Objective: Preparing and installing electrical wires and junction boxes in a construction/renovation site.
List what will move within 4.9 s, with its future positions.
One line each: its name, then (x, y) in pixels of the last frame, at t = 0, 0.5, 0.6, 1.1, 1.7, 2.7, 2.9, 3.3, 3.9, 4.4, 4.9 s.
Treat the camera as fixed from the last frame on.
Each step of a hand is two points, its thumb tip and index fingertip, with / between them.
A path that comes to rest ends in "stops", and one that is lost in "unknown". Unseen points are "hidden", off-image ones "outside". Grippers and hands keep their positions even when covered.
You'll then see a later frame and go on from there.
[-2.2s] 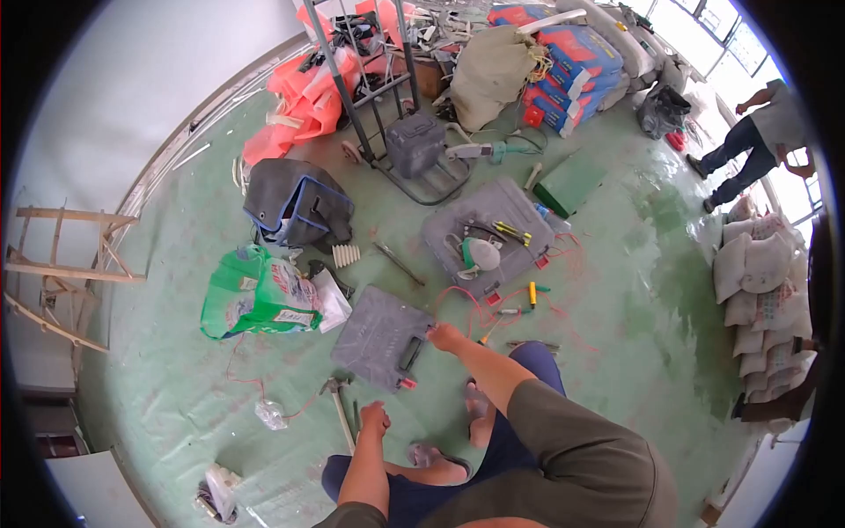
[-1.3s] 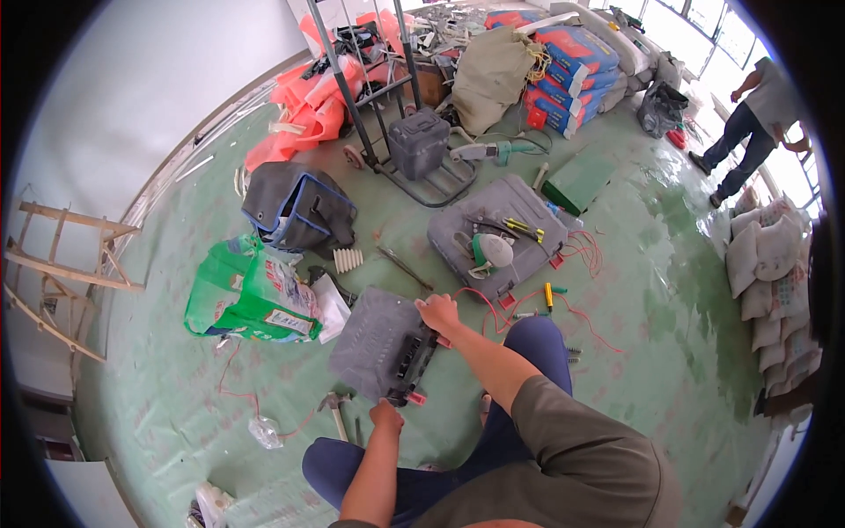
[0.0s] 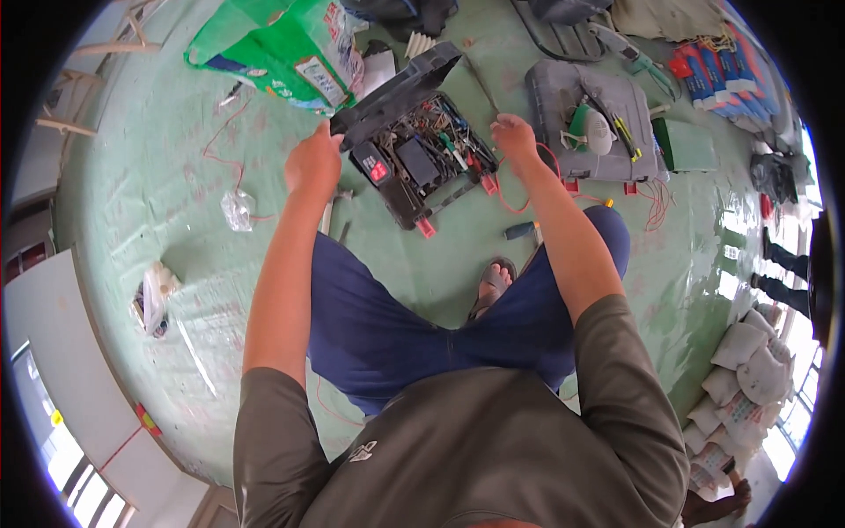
small gray toolbox with red latches: (415, 143) (411, 147) (411, 148) (409, 148) (410, 151) (410, 154) (410, 151) (413, 149) (417, 157) stops
left hand: (338, 137)/(324, 126) (341, 140)/(326, 131) (341, 140)/(326, 131) (341, 140)/(328, 133) (345, 145)/(332, 134) (347, 149)/(333, 137) (348, 154)/(333, 141) (347, 155)/(333, 141) (353, 179)/(339, 161) (305, 350)/(303, 350) (308, 320)/(319, 324)
right hand: (496, 124)/(497, 120) (487, 148)/(486, 146) (489, 149)/(488, 147) (499, 164)/(500, 161) (486, 179)/(486, 177) (416, 216)/(416, 217) (412, 208)/(412, 211) (402, 210)/(402, 213) (442, 206)/(439, 203) (570, 421)/(570, 414) outside

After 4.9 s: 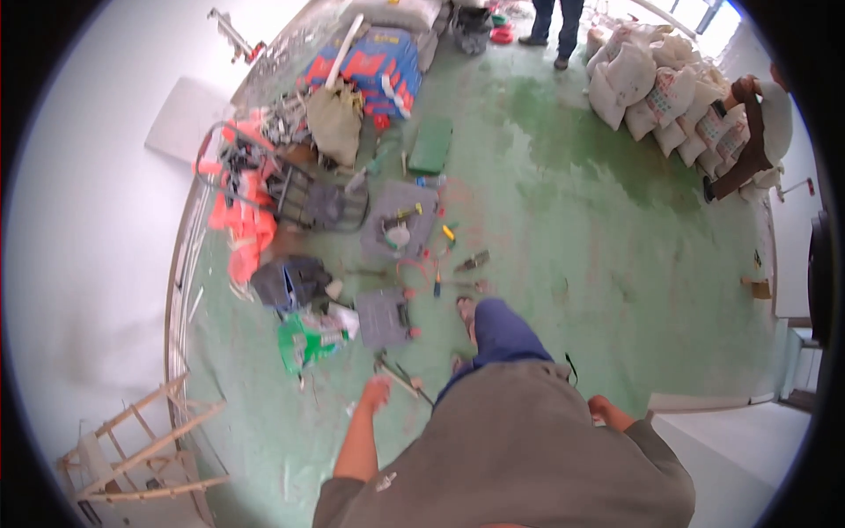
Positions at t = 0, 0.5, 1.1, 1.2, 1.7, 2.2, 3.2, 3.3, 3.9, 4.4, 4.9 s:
thin screwdriver: hidden hidden hidden hidden hidden (417, 138) (512, 191) (512, 192) hidden hidden hidden
left hand: (387, 386)/(392, 385) (436, 369)/(436, 365) (452, 325)/(452, 325) (440, 314)/(440, 315) (404, 290)/(407, 292) (451, 300)/(454, 300) (422, 237)/(420, 243) (424, 239)/(421, 247) (473, 240)/(471, 241) (415, 194)/(415, 197) (424, 152)/(425, 154)
right hand: (582, 411)/(587, 417) (613, 333)/(613, 332) (595, 219)/(598, 226) (588, 231)/(591, 236) (483, 139)/(487, 142) (425, 138)/(425, 140) (510, 195)/(508, 193) (509, 197)/(508, 194) (496, 199)/(498, 198) (579, 164)/(582, 170) (575, 136)/(575, 138)

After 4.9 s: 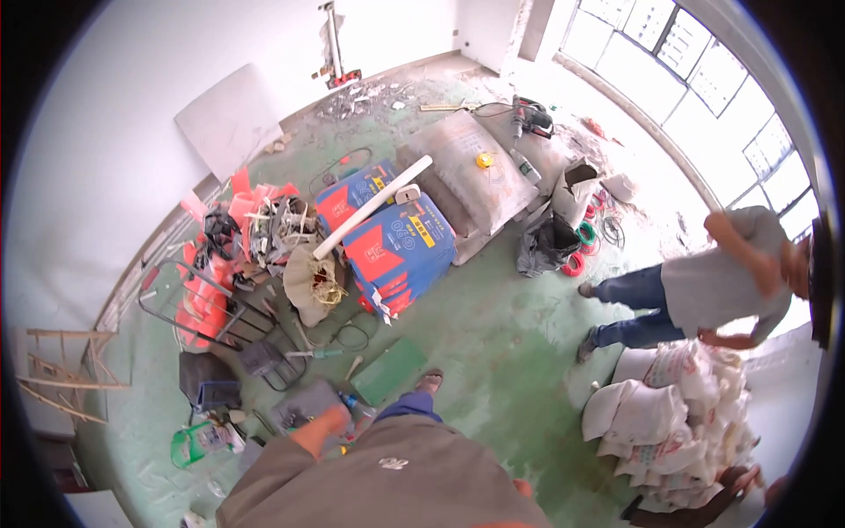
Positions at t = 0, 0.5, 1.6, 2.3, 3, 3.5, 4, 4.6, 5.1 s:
thin screwdriver: hidden hidden (534, 387) (584, 355) hidden hidden (697, 265) (684, 257) (681, 218)
left hand: (349, 422)/(348, 424) (418, 336)/(417, 338) (408, 179)/(400, 181) (626, 263)/(622, 267) (581, 206)/(577, 208) (659, 184)/(659, 185) (628, 180)/(627, 182) (657, 156)/(654, 157) (694, 173)/(693, 176)
right hand: (505, 484)/(506, 483) (542, 416)/(542, 419) (524, 388)/(521, 391) (583, 358)/(582, 358) (674, 294)/(672, 295) (658, 293)/(655, 297) (696, 265)/(695, 266) (682, 252)/(681, 253) (680, 215)/(679, 217)

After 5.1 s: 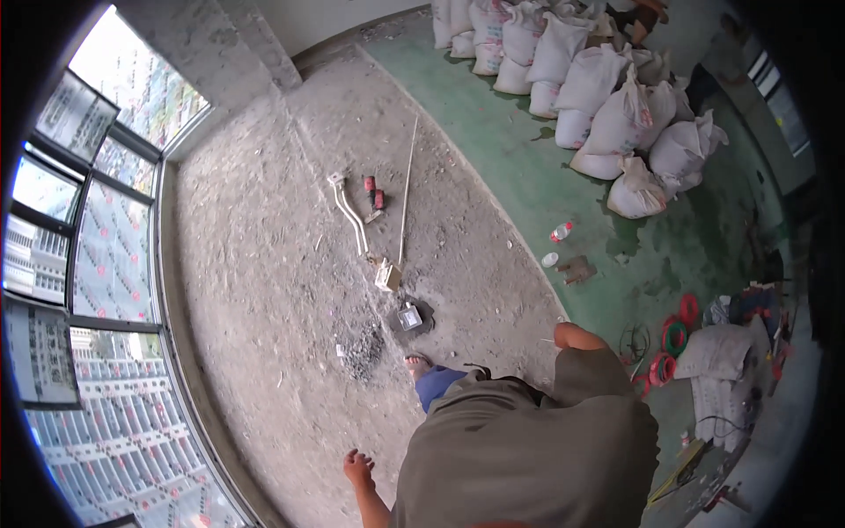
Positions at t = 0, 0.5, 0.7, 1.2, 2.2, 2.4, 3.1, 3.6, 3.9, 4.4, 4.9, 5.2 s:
thin screwdriver: (549, 341) (483, 381) (443, 456) (298, 475) (298, 436) (290, 437) (263, 424) (294, 399) (288, 355) (302, 298) (347, 276) (342, 273)
left hand: (362, 458)/(360, 452) (300, 356)/(305, 357) (275, 328)/(279, 331) (267, 318)/(271, 323) (273, 375)/(279, 376) (265, 378)/(270, 378) (245, 362)/(244, 361) (251, 359)/(248, 357) (247, 312)/(244, 314) (252, 279)/(252, 285) (322, 201)/(322, 203) (337, 177)/(333, 184)
right hand: (560, 345)/(559, 344) (470, 398)/(473, 399) (419, 463)/(424, 464) (277, 470)/(280, 471) (288, 440)/(290, 437) (278, 441)/(280, 439) (260, 433)/(257, 431) (290, 409)/(288, 407) (280, 359)/(277, 357) (301, 299)/(298, 300) (342, 278)/(340, 281) (347, 275)/(350, 278)

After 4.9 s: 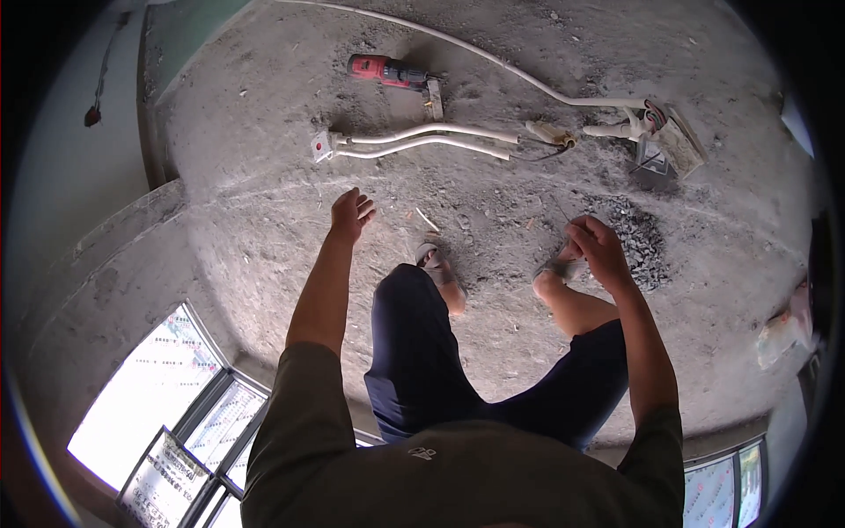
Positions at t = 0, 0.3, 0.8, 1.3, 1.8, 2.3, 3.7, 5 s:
thin screwdriver: (566, 219) (548, 223) (559, 209) (431, 159) (413, 160) (407, 114) (407, 126) (379, 153)
white switch panel with red button: (321, 147) (321, 147) (322, 140) (299, 159) (356, 282) (346, 229) (321, 189) (295, 212)
white junction box with two conduits: (330, 144) (330, 144) (336, 136) (310, 154) (268, 234) (240, 226) (251, 156) (241, 183)
left hand: (355, 189)/(358, 190) (322, 148)/(332, 159) (321, 136)/(326, 132) (307, 147)/(308, 140) (354, 167)/(313, 141) (357, 164)/(327, 121) (314, 139)/(375, 70) (271, 146)/(324, 76)
right hand: (569, 232)/(566, 238) (562, 216)/(566, 214) (565, 223)/(571, 221) (461, 189)/(458, 186) (403, 205)/(411, 136) (374, 153)/(420, 52) (367, 161)/(420, 62) (378, 170)/(381, 151)

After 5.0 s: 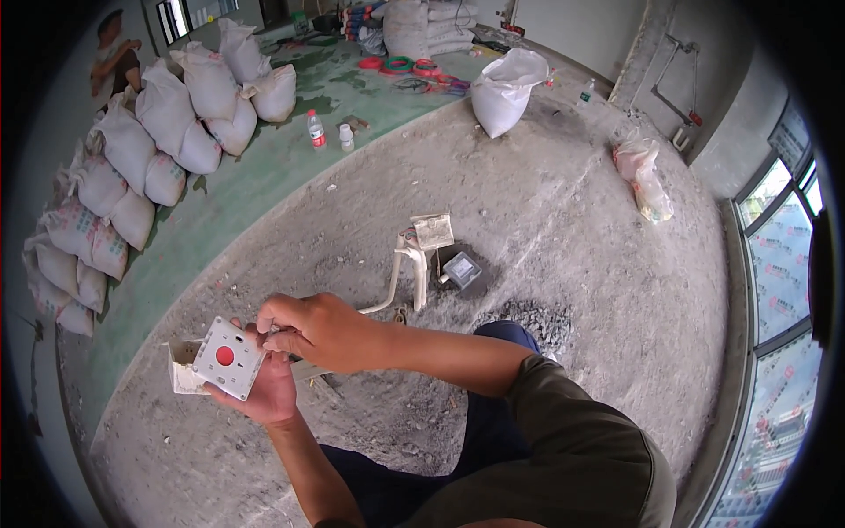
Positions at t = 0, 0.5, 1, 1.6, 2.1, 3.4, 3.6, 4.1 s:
thin screwdriver: (268, 333) (257, 340) (251, 347) (262, 294) (236, 326) (248, 316) (244, 320) (245, 361)
white switch panel with red button: (228, 356) (234, 358) (239, 358) (243, 346) (237, 341) (250, 346) (241, 337) (247, 356)
white junction box with two conduits: (189, 368) (189, 377) (193, 378) (201, 375) (208, 370) (201, 339) (200, 322) (200, 337)
left hand: (203, 384)/(222, 324) (205, 386)/(239, 318) (211, 387)/(246, 316) (237, 350)/(237, 331) (236, 340)/(254, 322) (225, 360)/(253, 320) (222, 361)/(247, 320) (214, 370)/(230, 330)
right hand: (273, 345)/(268, 332) (274, 339)/(274, 322) (271, 340)/(271, 328) (285, 283)/(273, 278) (255, 338)/(246, 323) (257, 330)/(245, 321) (259, 329)/(245, 318) (256, 362)/(250, 348)

